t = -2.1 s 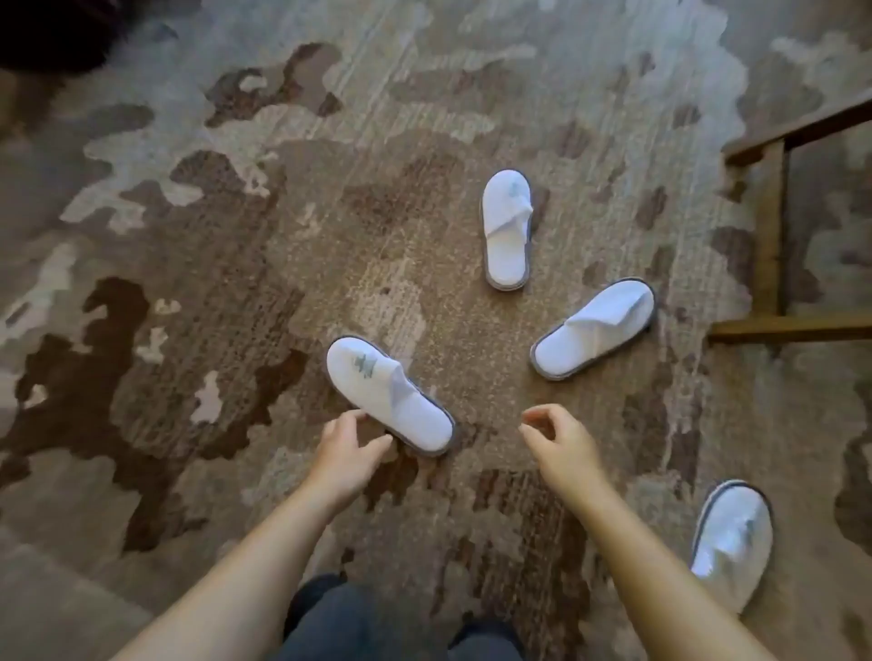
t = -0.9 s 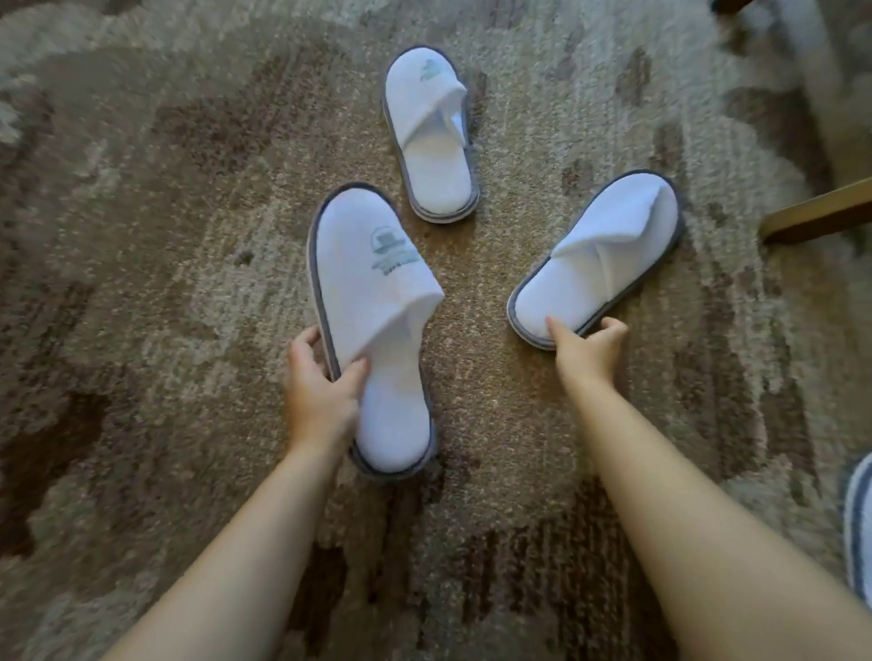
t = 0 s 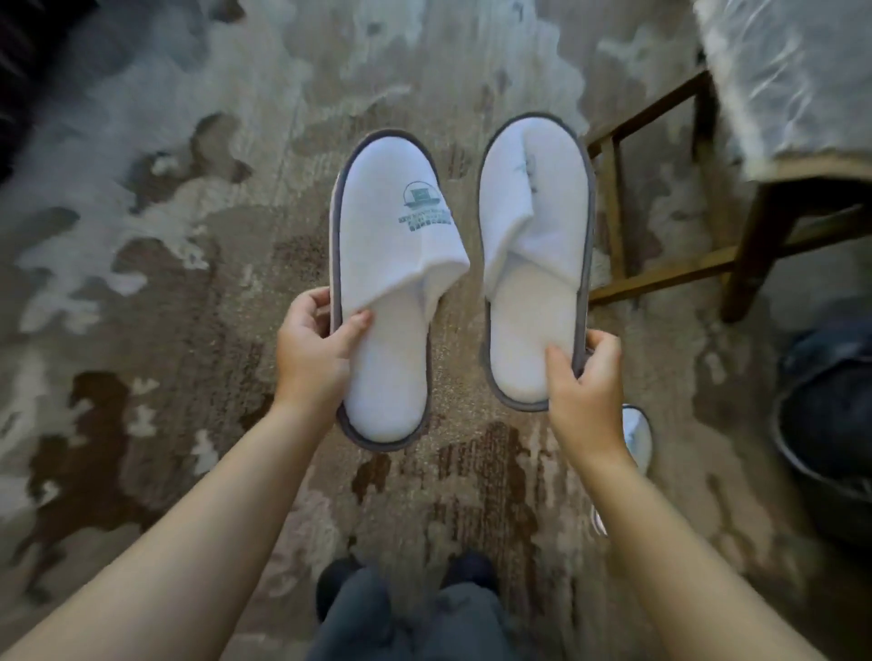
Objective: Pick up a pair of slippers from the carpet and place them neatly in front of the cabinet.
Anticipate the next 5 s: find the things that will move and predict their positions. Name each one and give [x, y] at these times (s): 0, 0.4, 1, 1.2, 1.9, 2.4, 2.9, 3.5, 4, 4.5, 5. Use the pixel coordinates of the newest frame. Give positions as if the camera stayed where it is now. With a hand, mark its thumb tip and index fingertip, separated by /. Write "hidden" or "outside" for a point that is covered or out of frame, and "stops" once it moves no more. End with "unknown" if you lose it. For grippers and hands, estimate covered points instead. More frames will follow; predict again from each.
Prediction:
white slipper with gray trim and green logo: [391, 290] hidden hidden hidden hidden hidden hidden outside outside outside outside
white slipper with gray trim and creased upper: [535, 262] hidden hidden hidden hidden hidden hidden outside outside stops

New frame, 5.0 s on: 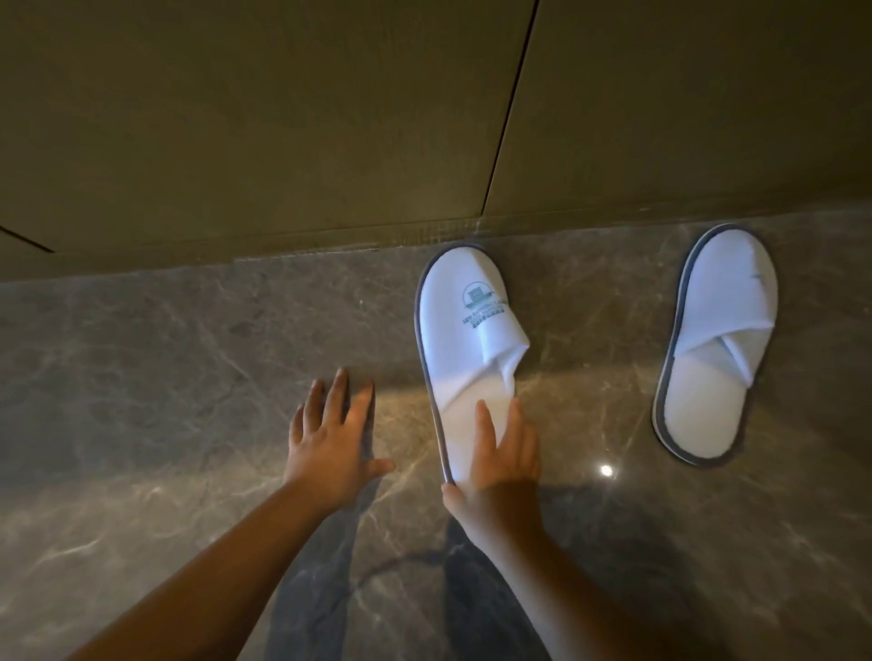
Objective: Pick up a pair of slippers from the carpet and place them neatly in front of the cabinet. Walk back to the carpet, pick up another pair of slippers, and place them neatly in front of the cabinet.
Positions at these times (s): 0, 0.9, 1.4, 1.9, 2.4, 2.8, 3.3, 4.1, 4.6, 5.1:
white slipper with gray trim and green logo: [471, 375] [449, 390] [449, 390] [449, 390] [449, 390] [449, 390] [449, 390] hidden hidden hidden
white slipper with gray trim and creased upper: [717, 345] [717, 345] [608, 366] [565, 363] [570, 362] [677, 356] [677, 356] hidden hidden hidden
left hand: [397, 451]/[364, 370] [475, 467]/[454, 374] [474, 464]/[453, 373] [477, 463]/[458, 372] [477, 464]/[456, 376] [371, 619]/[320, 474] unknown
right hand: [438, 483]/[478, 403] [630, 410]/[725, 383] [574, 466]/[647, 408] [539, 457]/[603, 399] [541, 447]/[602, 394] [584, 533]/[564, 467] unknown

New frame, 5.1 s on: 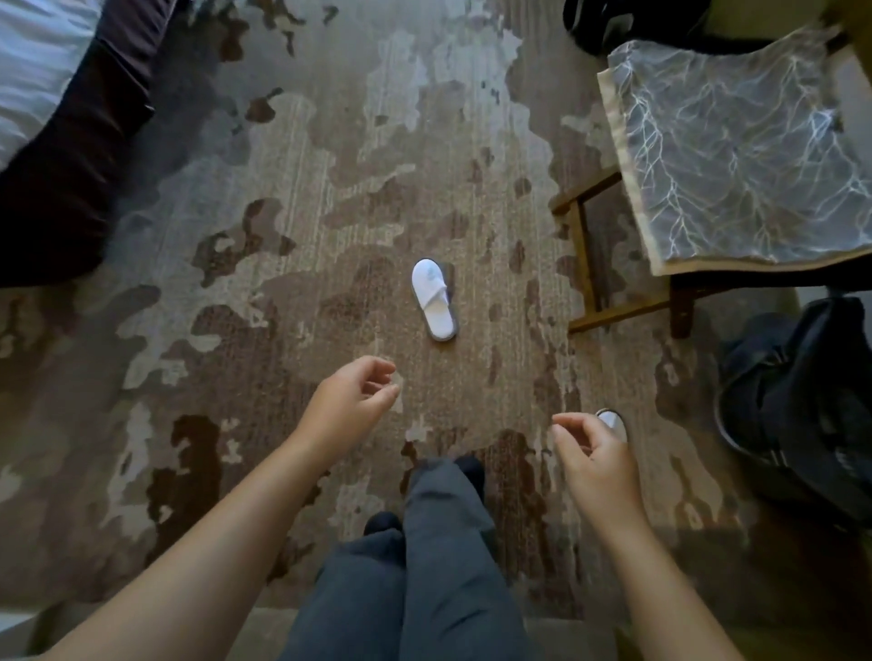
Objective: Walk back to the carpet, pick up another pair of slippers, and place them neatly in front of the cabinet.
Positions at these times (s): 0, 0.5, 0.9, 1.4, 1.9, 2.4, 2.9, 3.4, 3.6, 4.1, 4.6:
white slipper with gray trim and green logo: [435, 300] [435, 300] [435, 300] [437, 296] [528, 365] [571, 413] [581, 412] [796, 417] outside hidden hidden
white slipper with gray trim and green logo: [613, 429] [613, 429] [613, 429] [613, 429] [613, 429] [606, 460] [603, 455] [804, 512] outside hidden hidden
left hand: [398, 378]/[398, 363] [441, 345]/[430, 334] [443, 336]/[423, 322] [450, 328]/[426, 321] [509, 383]/[509, 377] [547, 426]/[548, 423] [556, 419]/[557, 417] [722, 418]/[734, 413] [845, 471]/[868, 466] outside unknown
right hand: [550, 425]/[543, 413] [495, 364]/[503, 355] [477, 377]/[491, 364] [479, 377]/[490, 367] [536, 422]/[547, 420] [594, 487]/[617, 507] [593, 471]/[597, 479] [777, 540]/[785, 560] outside unknown

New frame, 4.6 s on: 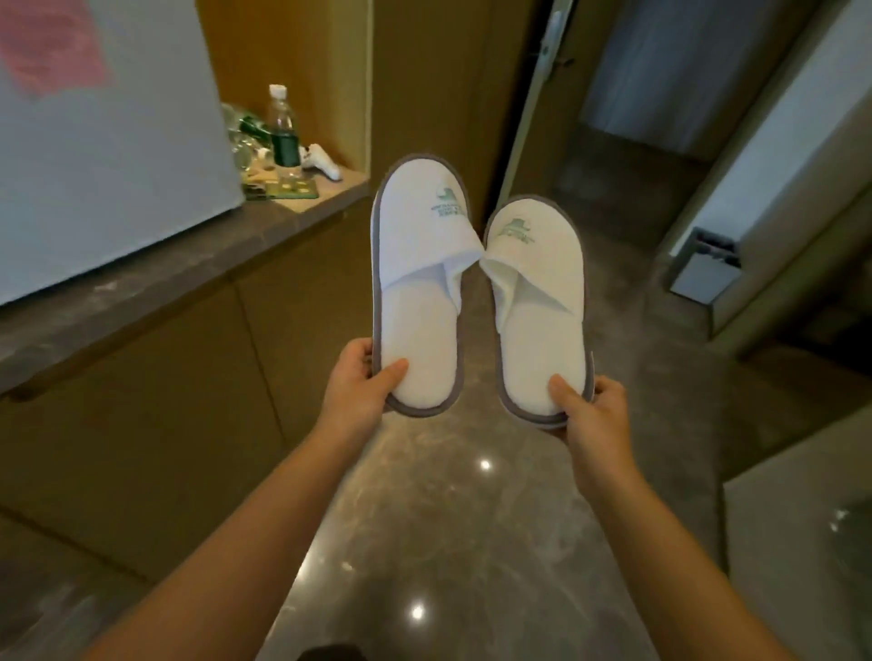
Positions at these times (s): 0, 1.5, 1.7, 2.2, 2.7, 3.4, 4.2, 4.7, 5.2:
white slipper with gray trim and green logo: [421, 285] [491, 212] [480, 230] [457, 298] [442, 324] [434, 335] [429, 350] stops
white slipper with gray trim and green logo: [540, 311] [523, 204] [504, 225] [478, 291] [458, 313] stops
left hand: [401, 354]/[391, 342] [496, 228]/[490, 230] [483, 245]/[481, 244] [460, 310]/[457, 310] [445, 336]/[444, 334] [436, 346]/[424, 348] [435, 380]/[415, 371] stops
right hand: [551, 374]/[566, 373] [536, 211]/[539, 214] [518, 229]/[518, 235] [489, 302]/[487, 303] [466, 327]/[470, 325] [443, 339]/[439, 335] [443, 367]/[439, 349] stops

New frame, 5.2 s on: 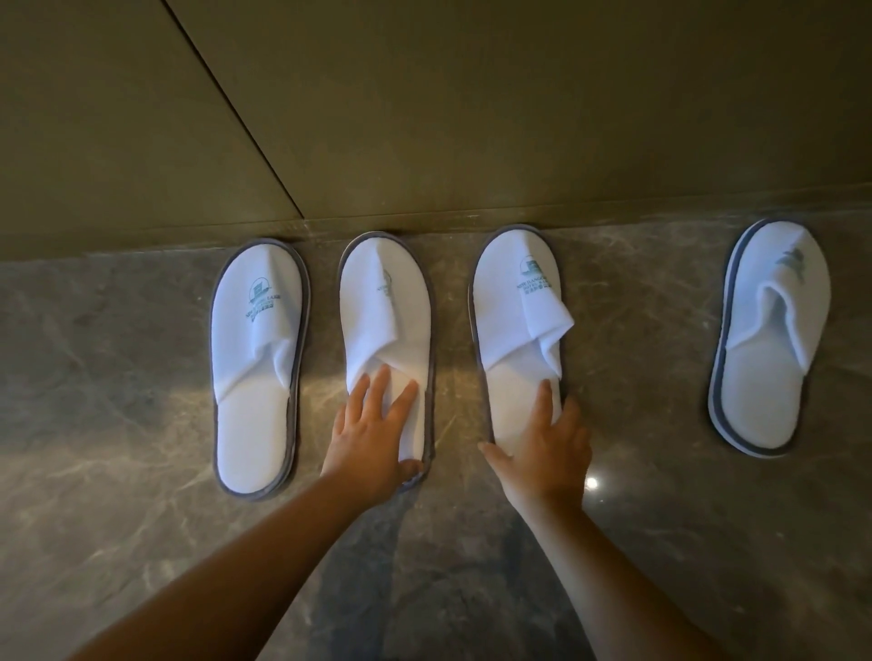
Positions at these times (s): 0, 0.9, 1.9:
white slipper with gray trim and green logo: [770, 337] [779, 335] [661, 340]
left hand: [428, 454]/[410, 372] [545, 458]/[544, 372] [547, 456]/[545, 370]
right hand: [474, 433]/[546, 372] [695, 407]/[789, 391] [626, 445]/[703, 393]

